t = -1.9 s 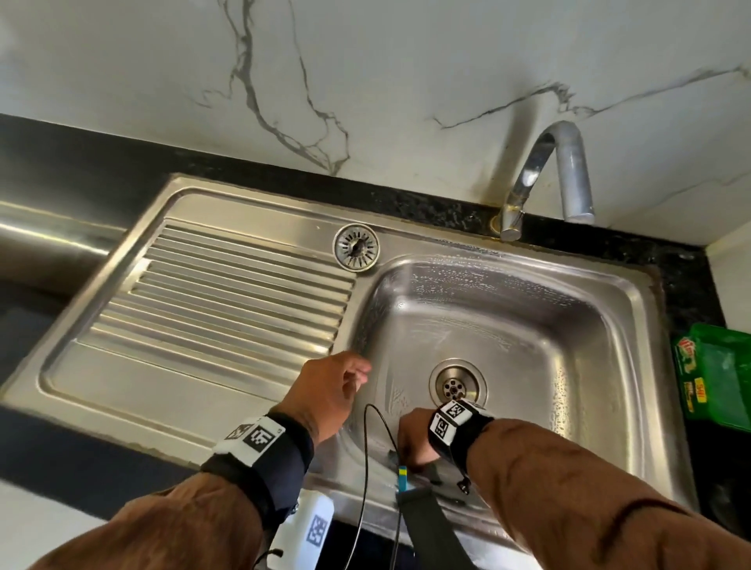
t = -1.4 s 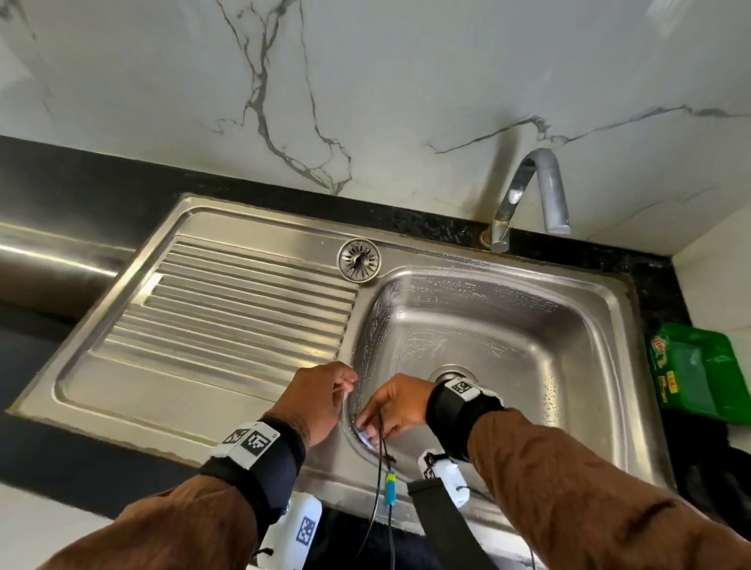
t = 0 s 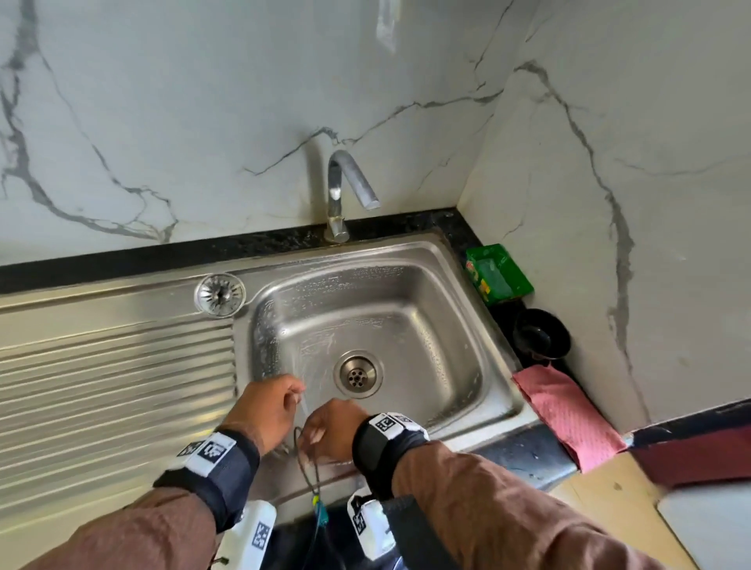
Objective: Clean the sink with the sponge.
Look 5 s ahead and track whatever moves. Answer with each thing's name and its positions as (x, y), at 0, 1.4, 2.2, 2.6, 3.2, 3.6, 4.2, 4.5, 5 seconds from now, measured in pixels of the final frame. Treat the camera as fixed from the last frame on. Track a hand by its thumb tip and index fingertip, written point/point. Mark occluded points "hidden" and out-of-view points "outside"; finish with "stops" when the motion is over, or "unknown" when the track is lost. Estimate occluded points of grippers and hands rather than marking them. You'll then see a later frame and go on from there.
gray-blue scouring sponge: hidden (403, 285) (303, 386) (302, 393) (311, 434) (326, 433) (347, 318) (359, 314) (405, 323)
left hand: (291, 394)/(305, 390) (345, 335)/(354, 333) (286, 363)/(304, 351) (281, 372)/(299, 357) (279, 374)/(300, 362) (276, 372)/(297, 357) (281, 366)/(300, 355) (294, 359)/(314, 348) (305, 347)/(331, 337)
right hand: (309, 453)/(303, 447) (407, 312)/(403, 295) (329, 413)/(314, 401) (325, 392)/(298, 377) (337, 425)/(319, 427) (363, 432)/(350, 440) (352, 349)/(330, 340) (363, 336)/(346, 327) (370, 346)/(380, 321)

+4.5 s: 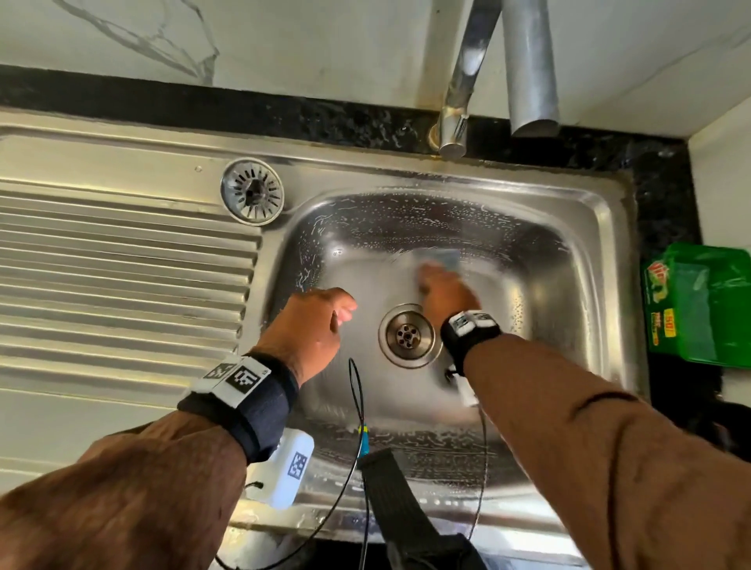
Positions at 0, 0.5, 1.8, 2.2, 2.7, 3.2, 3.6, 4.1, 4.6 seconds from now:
gray-blue scouring sponge: (439, 262) (498, 299) (467, 389) (332, 385) hidden hidden hidden (409, 274) (349, 329)
left hand: (323, 314)/(355, 306) (340, 304)/(381, 301) (357, 290)/(387, 289) (324, 281)/(358, 281) (338, 287)/(372, 287) (342, 294)/(372, 288) (309, 269)/(334, 258) (326, 304)/(352, 297) (320, 296)/(340, 284)
right hand: (432, 294)/(416, 271) (437, 310)/(464, 280) (464, 385)/(469, 373) (357, 392)/(361, 395) unknown

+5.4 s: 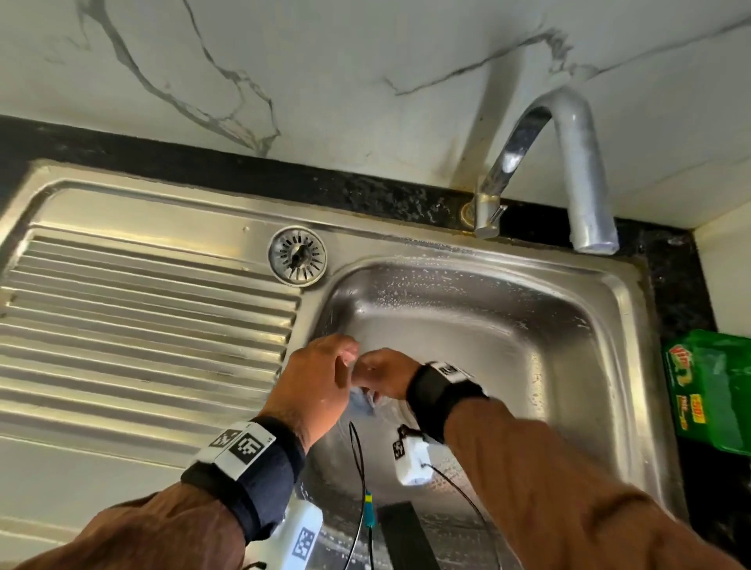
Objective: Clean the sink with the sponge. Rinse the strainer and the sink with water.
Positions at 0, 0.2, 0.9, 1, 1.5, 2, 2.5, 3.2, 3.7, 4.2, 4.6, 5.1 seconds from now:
gray-blue scouring sponge: (363, 401) (388, 376) (497, 460) (537, 457) outside (747, 385) (719, 386) stops
left hand: (341, 357)/(360, 345) (395, 368)/(392, 337) (503, 484)/(535, 466) (533, 491)/(562, 479) (610, 451)/(649, 453) (564, 411)/(587, 401) (464, 285)/(523, 229) (479, 254)/(514, 214) (463, 262)/(474, 228) (502, 329)/(500, 322) (403, 307)/(429, 300) (265, 255)/(274, 233)
right hand: (351, 380)/(357, 391) (402, 367)/(401, 363) (537, 489)/(534, 477) (591, 504)/(593, 496) outside (697, 391)/(697, 372) (584, 382)/(574, 359) (527, 357)/(518, 334) (517, 306)/(508, 290) (515, 296)/(511, 318) (485, 309)/(482, 299) (451, 375)/(441, 364)

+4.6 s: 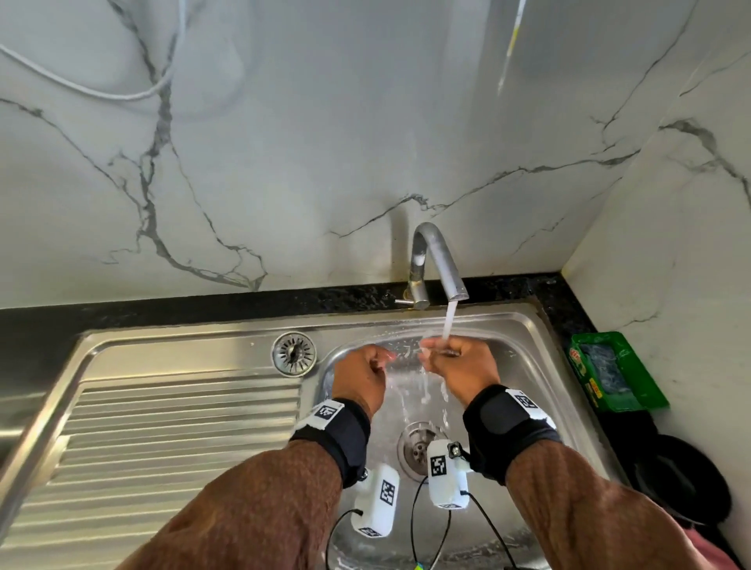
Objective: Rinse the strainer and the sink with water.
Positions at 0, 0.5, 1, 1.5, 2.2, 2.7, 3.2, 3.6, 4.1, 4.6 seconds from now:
round metal sink strainer: (293, 354) (291, 353) (427, 368) (445, 355) (436, 356) (443, 354) (313, 380) (266, 348) (267, 357) (267, 357)
left hand: (375, 368)/(392, 358) (270, 357)/(273, 341) (406, 373)/(412, 369) (409, 368)/(410, 359) (396, 372)/(398, 362) (424, 377)/(416, 344) (302, 381)/(302, 385) (262, 366)/(256, 357) (255, 390)/(252, 371) (276, 436)/(283, 412)
right hand: (430, 354)/(426, 347) (422, 408)/(412, 402) (460, 382)/(464, 371) (456, 371)/(454, 347) (448, 366)/(453, 352) (463, 364)/(463, 356) (422, 396)/(416, 396) (444, 403)/(436, 402) (440, 338)/(422, 343) (415, 331)/(395, 334)

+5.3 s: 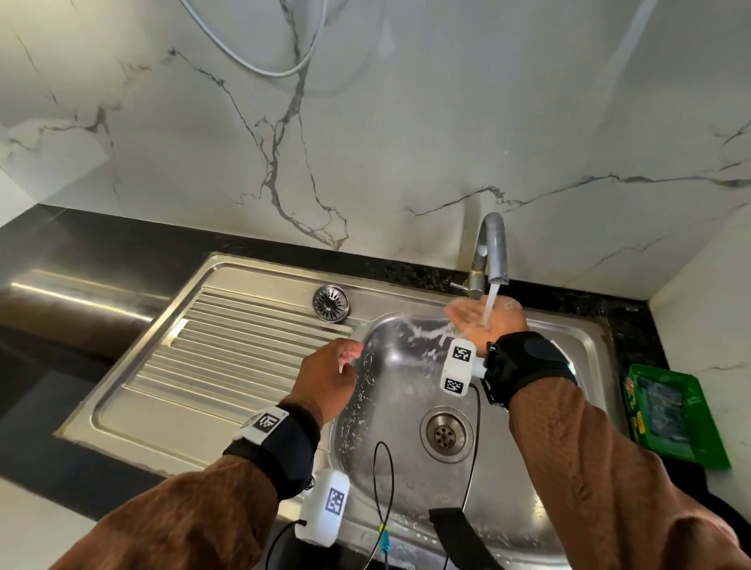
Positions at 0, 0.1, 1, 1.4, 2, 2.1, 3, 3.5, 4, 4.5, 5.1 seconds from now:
left hand: (345, 365)/(362, 346) (351, 362)/(368, 345) (494, 284)/(518, 312) (491, 293)/(514, 324) (426, 297)/(441, 317) (382, 300)/(399, 319) (337, 329)/(356, 342) (313, 361)/(331, 367) (312, 377)/(331, 389) (312, 385)/(324, 392) (318, 390)/(326, 401)
right hand: (479, 302)/(461, 300) (478, 302)/(458, 303) (595, 433)/(567, 421) (588, 440)/(558, 427) (513, 332)/(493, 329) (484, 321)/(476, 318) (488, 308)/(465, 304) (386, 371)/(368, 378) (481, 327)/(474, 316) (480, 346)/(469, 337) (364, 389)/(350, 396)

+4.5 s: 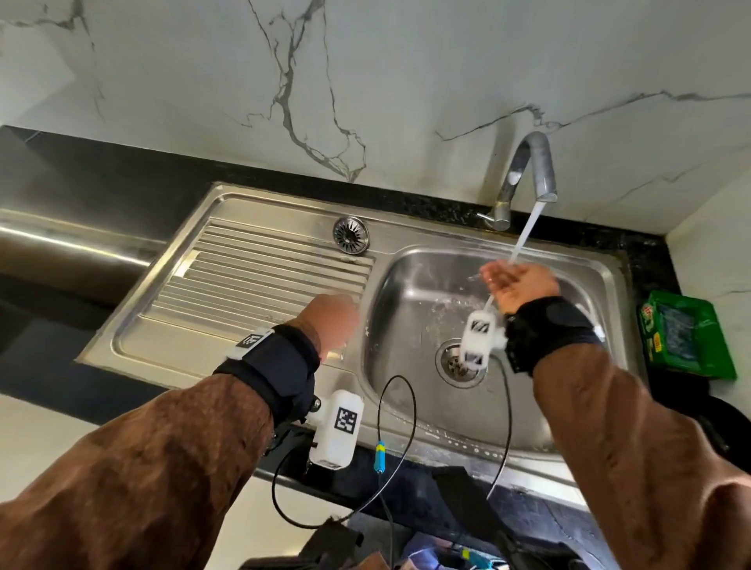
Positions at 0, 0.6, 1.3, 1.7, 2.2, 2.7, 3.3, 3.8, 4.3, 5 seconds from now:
left hand: (347, 308)/(360, 314) (353, 313)/(364, 321) (366, 318)/(370, 322) (371, 311)/(380, 321) (378, 313)/(388, 324) (378, 310)/(391, 323) (391, 303)/(409, 320) (376, 301)/(391, 315) (401, 292)/(410, 302) (364, 307)/(374, 316)
right hand: (510, 273)/(500, 263) (396, 313)/(381, 320) (470, 277)/(458, 273) (442, 391)/(429, 409) (522, 250)/(513, 243) (454, 384)/(440, 398) (528, 259)/(502, 259) (474, 333)/(461, 337) (572, 368)/(561, 386) (501, 268)/(494, 271)

